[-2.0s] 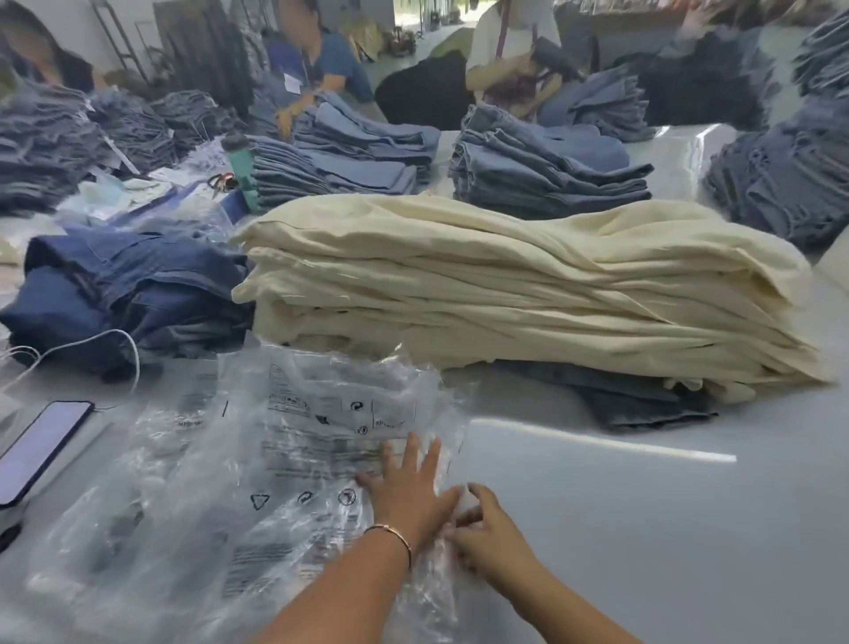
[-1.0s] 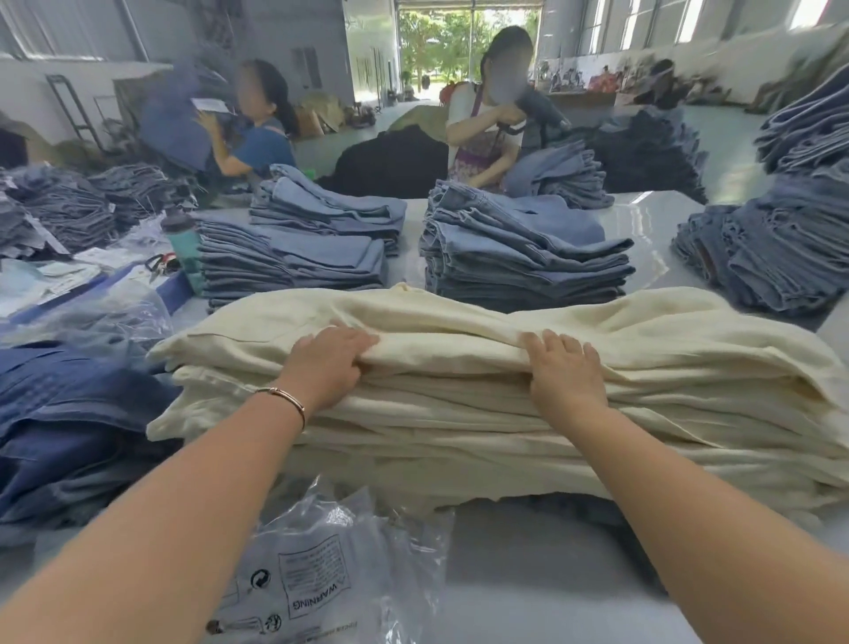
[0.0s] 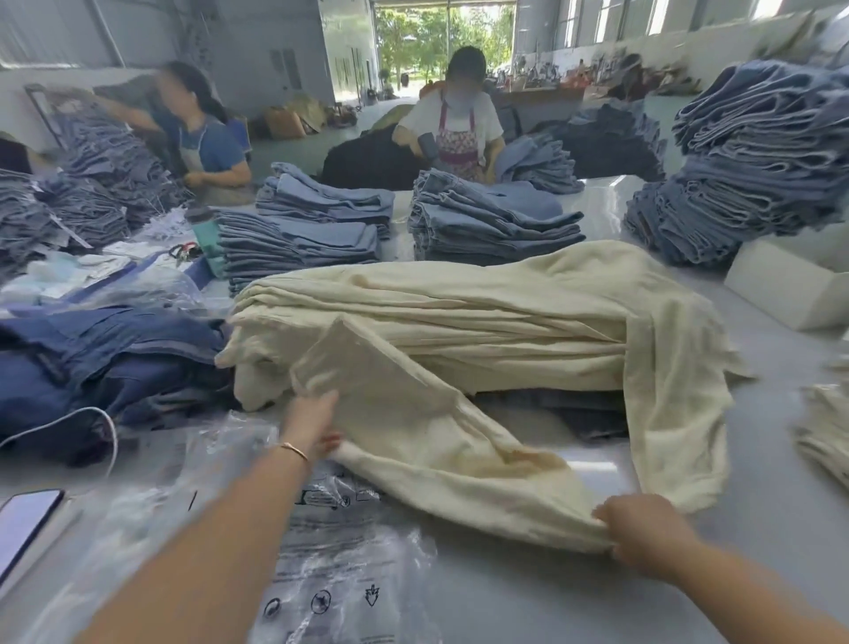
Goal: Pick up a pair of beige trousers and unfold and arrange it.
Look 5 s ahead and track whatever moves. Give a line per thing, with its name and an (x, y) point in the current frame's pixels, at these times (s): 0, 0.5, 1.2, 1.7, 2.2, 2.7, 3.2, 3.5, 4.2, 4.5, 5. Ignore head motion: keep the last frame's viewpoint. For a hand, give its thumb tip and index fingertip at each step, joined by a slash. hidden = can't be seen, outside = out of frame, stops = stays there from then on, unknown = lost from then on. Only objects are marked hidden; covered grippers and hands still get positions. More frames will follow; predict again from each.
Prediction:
beige trousers: (511, 485) (571, 526) (562, 448) (539, 582) (509, 574) (489, 568) (427, 521) (393, 533) (382, 594) (387, 600) (426, 550)
left hand: (341, 392)/(331, 413) (442, 432)/(472, 440) (282, 462)/(335, 419) (300, 588)/(327, 570) (225, 550)/(258, 558) (280, 567)/(291, 533) (266, 547)/(283, 522) (232, 529)/(245, 555) (220, 561)/(238, 559) (227, 554)/(240, 559) (229, 538)/(245, 547)
right hand: (602, 532)/(584, 517) (668, 586)/(618, 554) (772, 513)/(754, 477) outside/(423, 522) (365, 514)/(362, 535) (281, 570)/(286, 537) (388, 333)/(387, 346) (336, 374)/(345, 384) (273, 518)/(255, 498) (251, 502)/(218, 461) (261, 555)/(252, 511)

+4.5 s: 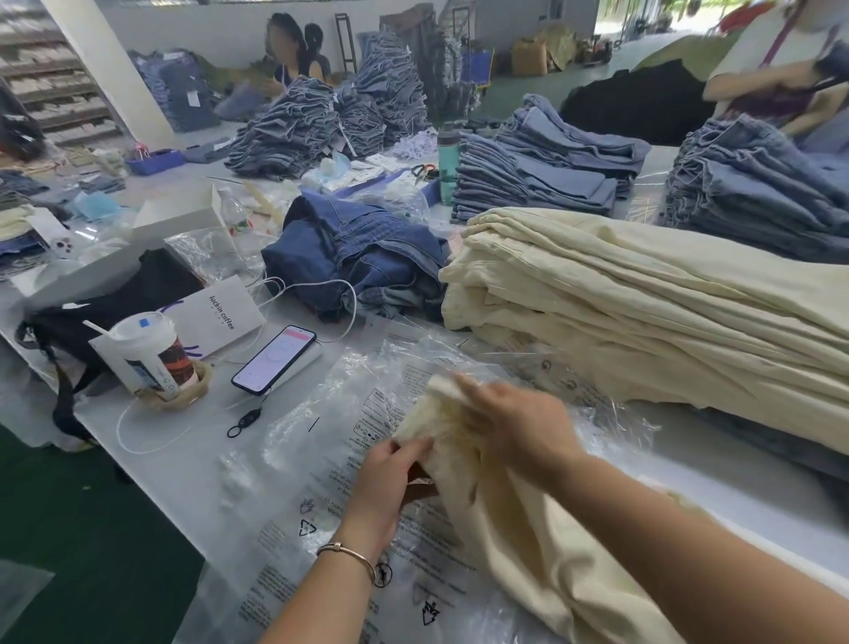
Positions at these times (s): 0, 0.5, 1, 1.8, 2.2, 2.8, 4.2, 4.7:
beige trousers: (564, 564) (619, 544) (723, 583) (672, 564) (673, 548) (661, 545) (654, 532) (653, 535)
left hand: (429, 440)/(436, 449) (436, 429)/(445, 442) (454, 348)/(475, 345) (412, 395)/(437, 404) (428, 398)/(418, 388) (404, 403)/(403, 402) (397, 372)/(416, 381) (431, 433)/(422, 416)
right hand: (463, 409)/(447, 361) (457, 456)/(454, 415) (618, 457)/(622, 410) (692, 594)/(663, 538) (776, 592)/(758, 570) outside/(753, 615) outside/(762, 571) outside

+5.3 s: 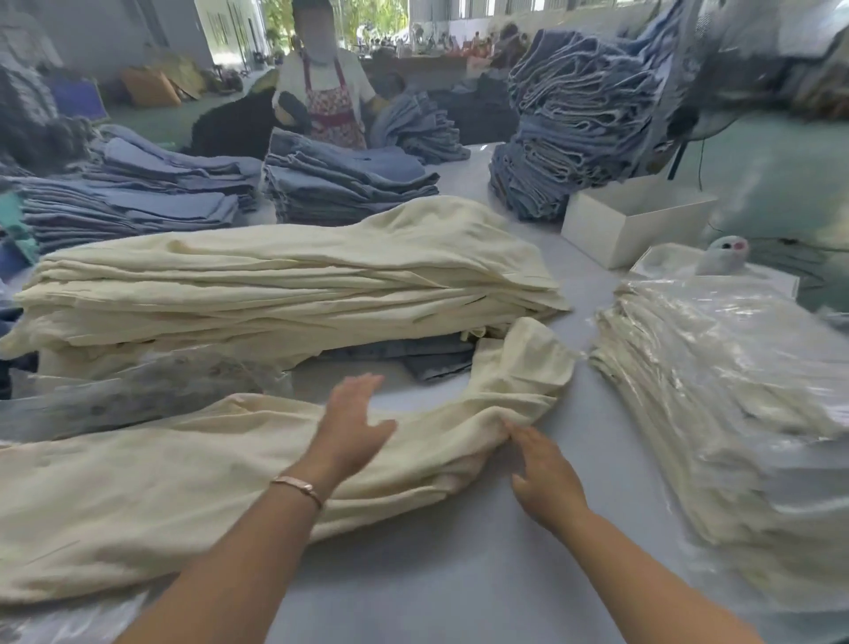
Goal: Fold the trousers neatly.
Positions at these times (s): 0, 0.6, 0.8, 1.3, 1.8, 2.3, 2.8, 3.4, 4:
beige trousers: (265, 465) (342, 442) (399, 449) (411, 439) (394, 455) (384, 466) (386, 454) (417, 408) (500, 412)
left hand: (390, 419)/(378, 372) (511, 367)/(501, 376) (486, 317)/(501, 303) (442, 303)/(452, 296) (498, 419)/(472, 385) (390, 408)/(392, 374) (349, 397)/(351, 379) (540, 327)/(531, 329) (529, 317)/(536, 306)
right hand: (516, 472)/(503, 411) (563, 433)/(553, 422) (520, 398)/(490, 427) (577, 344)/(588, 327) (603, 407)/(612, 423) (589, 427)/(597, 436) (599, 404)/(602, 424) (579, 374)/(578, 363) (588, 398)/(596, 403)

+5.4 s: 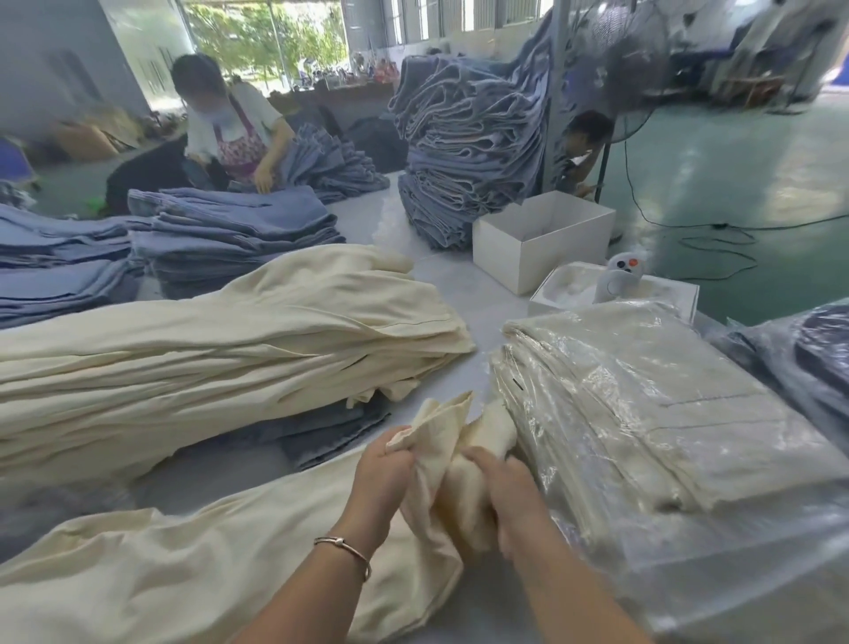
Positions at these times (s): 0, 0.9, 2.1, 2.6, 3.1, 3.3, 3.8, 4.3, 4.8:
beige trousers: (252, 558) (302, 580) (263, 589) (263, 586) (268, 599) (268, 605) (242, 625) (247, 620) (255, 606)
left hand: (422, 456)/(435, 445) (418, 397)/(430, 385) (470, 453)/(470, 464) (488, 472)/(480, 507) (510, 473)/(520, 493) (499, 471)/(504, 494) (488, 434)/(474, 472) (493, 431)/(503, 469) (473, 387)/(482, 413)
right hand: (453, 454)/(461, 454) (567, 483)/(575, 460) (457, 574)/(470, 519) (509, 460)/(516, 483) (517, 452)/(524, 454) (513, 460)/(521, 459) (520, 429)/(509, 431) (517, 438)/(502, 421) (523, 496)/(534, 439)

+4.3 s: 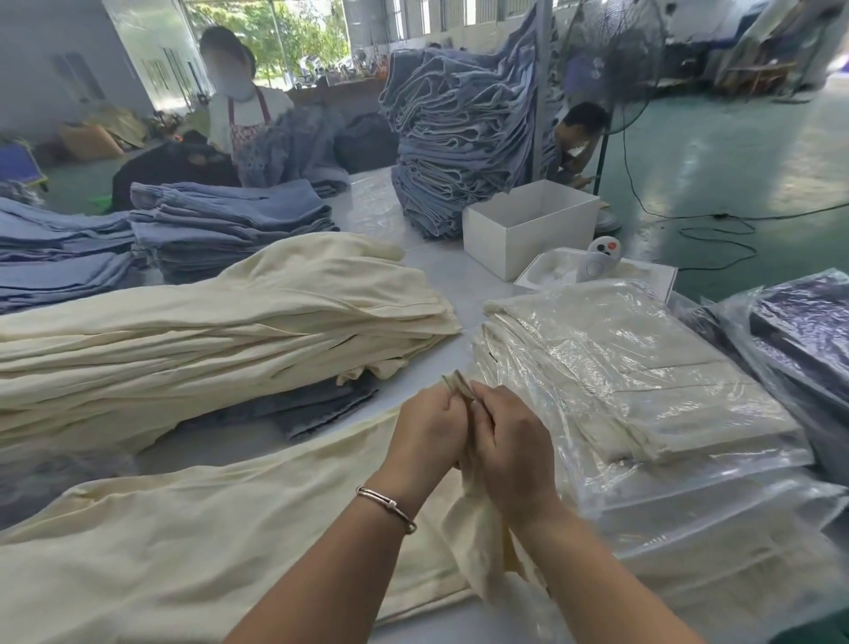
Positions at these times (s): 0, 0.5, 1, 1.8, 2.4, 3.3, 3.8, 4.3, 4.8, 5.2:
beige trousers: (232, 544) (241, 538) (373, 528) (230, 550) (47, 583) (62, 599) (43, 614) (57, 618) (59, 617) (40, 632)
left hand: (457, 391)/(465, 424) (442, 353)/(449, 376) (470, 338)/(476, 346) (377, 481)/(370, 447) (188, 438)/(234, 473) (120, 560)/(111, 573) (87, 509)/(93, 503) (103, 520)/(101, 525) (98, 556)/(63, 593) (112, 602)/(113, 571)
right hand: (477, 395)/(466, 382) (487, 451)/(499, 401) (514, 396)/(533, 392) (497, 428)/(498, 423) (159, 527)/(160, 499) (300, 628)/(297, 583) (349, 548)/(345, 552) (347, 566)/(339, 566) (341, 609)/(332, 628) (340, 640)/(331, 630)

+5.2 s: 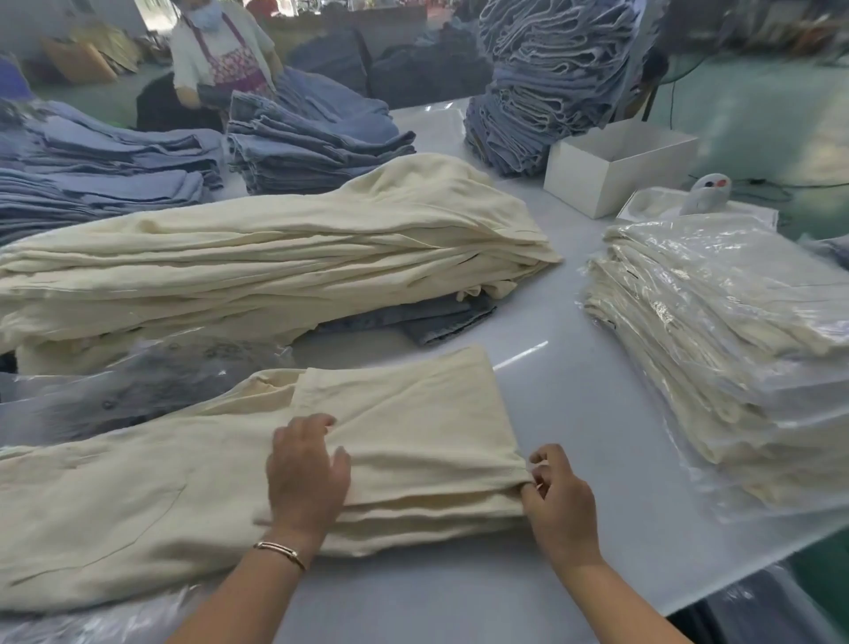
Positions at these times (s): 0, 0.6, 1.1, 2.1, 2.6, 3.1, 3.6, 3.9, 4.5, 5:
beige trousers: (292, 465) (316, 462) (325, 470) (322, 463) (301, 471) (291, 467) (397, 437) (418, 445) (415, 447) (430, 451)
left hand: (336, 449)/(332, 426) (519, 486)/(511, 472) (518, 496)/(509, 465) (267, 539)/(279, 521) (29, 553)/(21, 582) (43, 458)/(39, 442) (465, 482)/(451, 469) (319, 446)/(275, 431) (290, 479)/(280, 481) (337, 520)/(317, 483)
right hand: (532, 487)/(535, 476) (530, 438)/(537, 444) (530, 475)/(542, 479) (344, 466)/(331, 431) (304, 477)/(315, 453) (274, 467)/(295, 443) (470, 431)/(473, 412) (510, 431)/(502, 410) (503, 408)/(508, 383) (380, 479)/(371, 431)

